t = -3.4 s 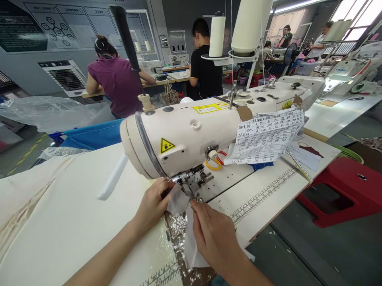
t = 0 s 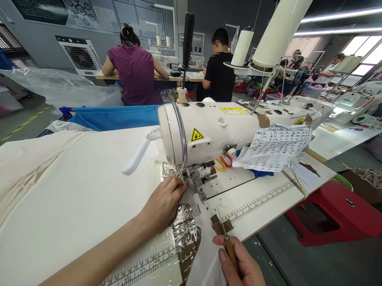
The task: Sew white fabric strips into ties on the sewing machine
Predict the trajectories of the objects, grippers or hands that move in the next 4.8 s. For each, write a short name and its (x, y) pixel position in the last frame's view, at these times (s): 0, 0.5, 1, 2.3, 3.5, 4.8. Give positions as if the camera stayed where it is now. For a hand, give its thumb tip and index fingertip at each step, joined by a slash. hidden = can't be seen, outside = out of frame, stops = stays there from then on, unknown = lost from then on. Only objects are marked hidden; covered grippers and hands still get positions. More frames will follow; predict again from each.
wooden-handled awl: hidden (219, 231) (212, 220) (167, 235) (193, 197) (193, 196)
white fabric piece: (205, 250) (199, 242) (195, 235) (171, 241) (183, 216) (183, 216)
left hand: (176, 191)/(189, 186) (175, 192)/(187, 185) (176, 194)/(188, 187) (184, 183)/(183, 191) (182, 180)/(182, 184) (182, 181)/(183, 182)

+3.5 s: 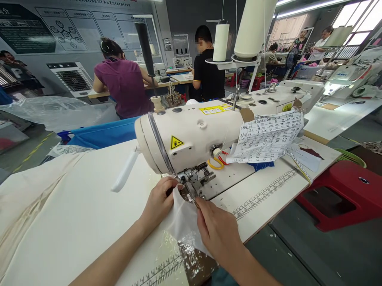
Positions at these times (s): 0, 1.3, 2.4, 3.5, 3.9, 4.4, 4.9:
wooden-handled awl: (193, 201) (194, 200) (214, 241) (211, 229) (206, 228) (200, 216) (198, 212)
white fabric piece: (185, 222) (185, 222) (195, 243) (202, 240) (201, 232) (194, 220) (186, 220)
left hand: (180, 185)/(181, 189) (180, 187)/(182, 188) (177, 198)/(189, 194) (188, 211)/(190, 193) (189, 217)/(194, 198) (186, 209)/(191, 193) (176, 197)/(184, 187)
right hand: (202, 210)/(194, 199) (200, 209)/(194, 197) (217, 247)/(208, 235) (225, 241)/(211, 228) (219, 239)/(205, 227) (213, 228)/(200, 220) (207, 222)/(196, 215)

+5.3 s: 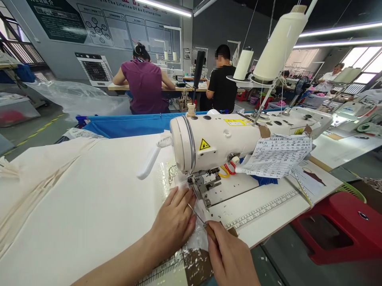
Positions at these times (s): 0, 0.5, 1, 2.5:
wooden-handled awl: (207, 228) (227, 227) (229, 228) hidden
white fabric piece: (194, 218) (187, 200) (181, 187) (175, 174)
left hand: (195, 212)/(198, 198) (195, 216)/(198, 201) (196, 219)/(199, 201) (188, 203)/(193, 192)
right hand: (214, 235)/(204, 226) (223, 230)/(219, 229) (224, 230)/(220, 229) (198, 218)/(191, 213)

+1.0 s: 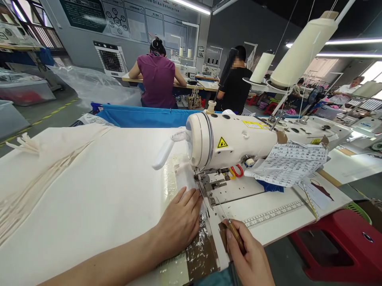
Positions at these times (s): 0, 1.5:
white fabric piece: (187, 183) (183, 170)
left hand: (199, 215)/(204, 199) (193, 199)/(198, 189)
right hand: (227, 229)/(223, 228) (203, 215)/(195, 209)

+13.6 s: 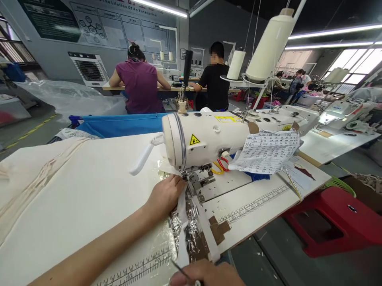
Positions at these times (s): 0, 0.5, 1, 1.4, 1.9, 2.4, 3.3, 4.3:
wooden-handled awl: hidden (199, 204) (196, 202) (193, 200) (192, 197) stops
white fabric piece: (182, 234) (189, 219) (174, 210) (184, 225) (183, 223) (184, 222) stops

